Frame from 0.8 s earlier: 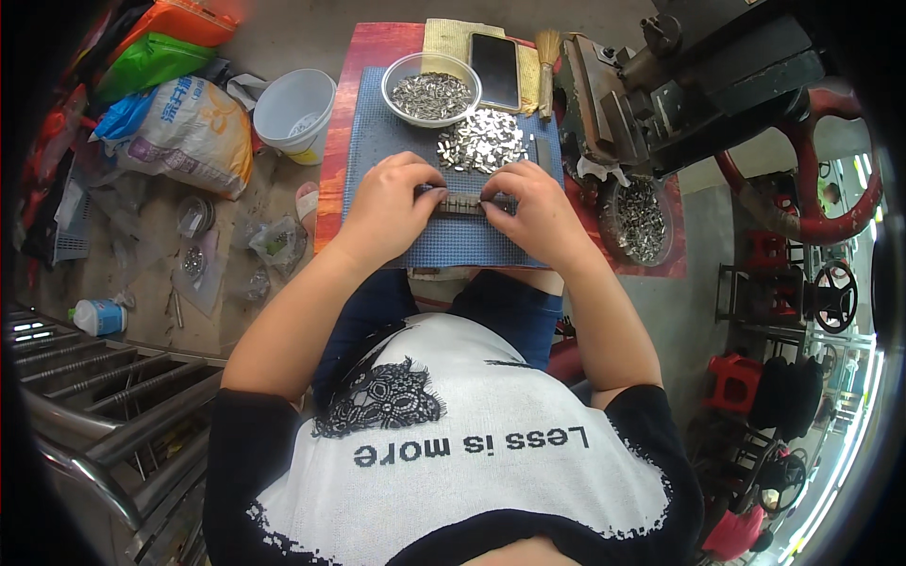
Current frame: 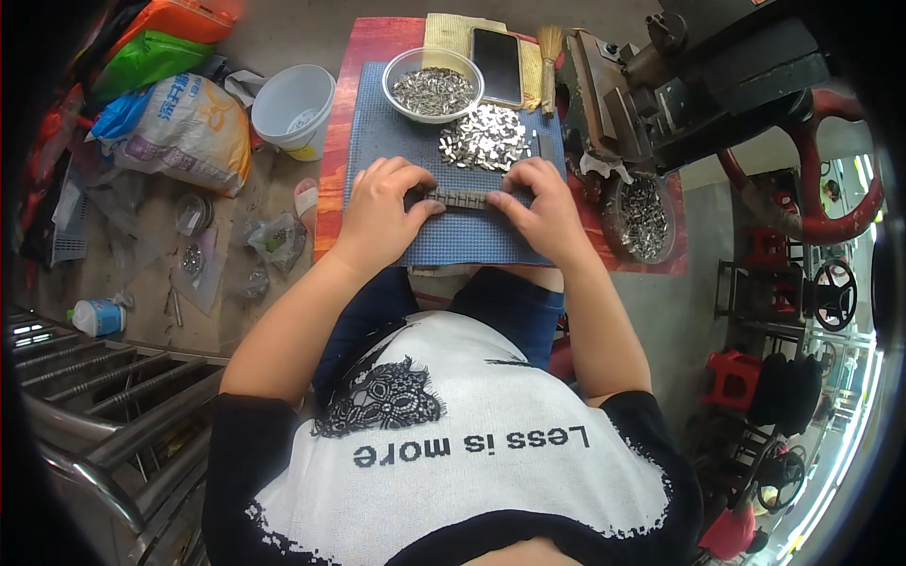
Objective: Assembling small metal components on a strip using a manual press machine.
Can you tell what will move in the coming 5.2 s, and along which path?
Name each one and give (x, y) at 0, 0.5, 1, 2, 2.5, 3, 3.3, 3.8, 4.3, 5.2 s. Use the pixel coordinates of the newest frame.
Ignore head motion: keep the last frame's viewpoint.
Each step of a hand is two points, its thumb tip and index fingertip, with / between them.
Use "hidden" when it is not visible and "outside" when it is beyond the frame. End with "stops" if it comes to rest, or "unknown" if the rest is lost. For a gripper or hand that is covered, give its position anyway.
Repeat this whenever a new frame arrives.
left hand: (436, 206)/(429, 190) (436, 205)/(433, 175) (437, 209)/(429, 177) (437, 225)/(416, 176) (440, 222)/(417, 169) (434, 118)/(443, 107) (454, 99)/(457, 98) (417, 84)/(434, 78) (431, 95)/(434, 87) (447, 85)/(448, 77)
right hand: (496, 197)/(512, 188) (576, 230)/(574, 234) (598, 302)/(596, 309) (528, 148)/(526, 145) (534, 185)/(531, 182) (569, 262)/(566, 256) (596, 294)/(591, 289) (618, 295)/(605, 295) (497, 96)/(493, 92) (436, 73)/(448, 84)

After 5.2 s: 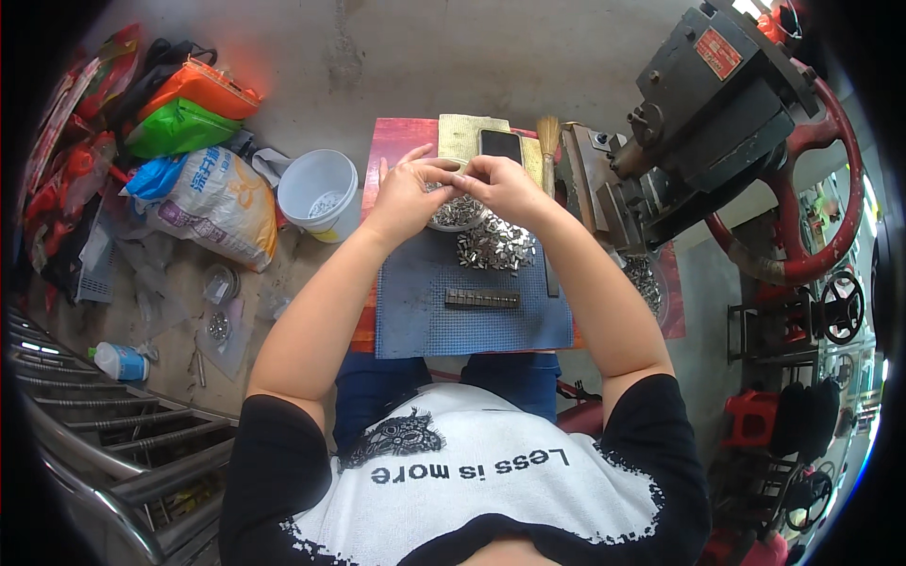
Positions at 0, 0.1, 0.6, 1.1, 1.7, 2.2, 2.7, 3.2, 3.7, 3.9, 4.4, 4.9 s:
slotted dark metal jig bar: (481, 300) (481, 300) (481, 300) (481, 300) (481, 300) (481, 300) (473, 291) (466, 286) (474, 292) stops
pinch of small metal pins: (452, 177) (455, 177) (453, 175) (449, 182) (465, 194) (451, 269) (456, 269) (453, 277) (467, 281) (469, 281) (481, 283) (483, 282)
left hand: (461, 193)/(462, 184) (465, 198)/(465, 188) (461, 192)/(461, 185) (458, 194)/(444, 183) (447, 212)/(434, 204) (454, 288)/(444, 274) (453, 294)/(441, 282) (458, 296)/(443, 281) (454, 296)/(444, 287) stops
right hand: (451, 182)/(462, 190) (452, 181)/(462, 188) (452, 175)/(458, 180) (453, 184)/(460, 189) (463, 195)/(471, 197) (449, 270)/(455, 273) (454, 272)/(461, 273) (455, 277)/(463, 266) (468, 282)/(471, 276) (470, 283)/(471, 276) (483, 283)/(488, 274) (483, 287)/(494, 280)

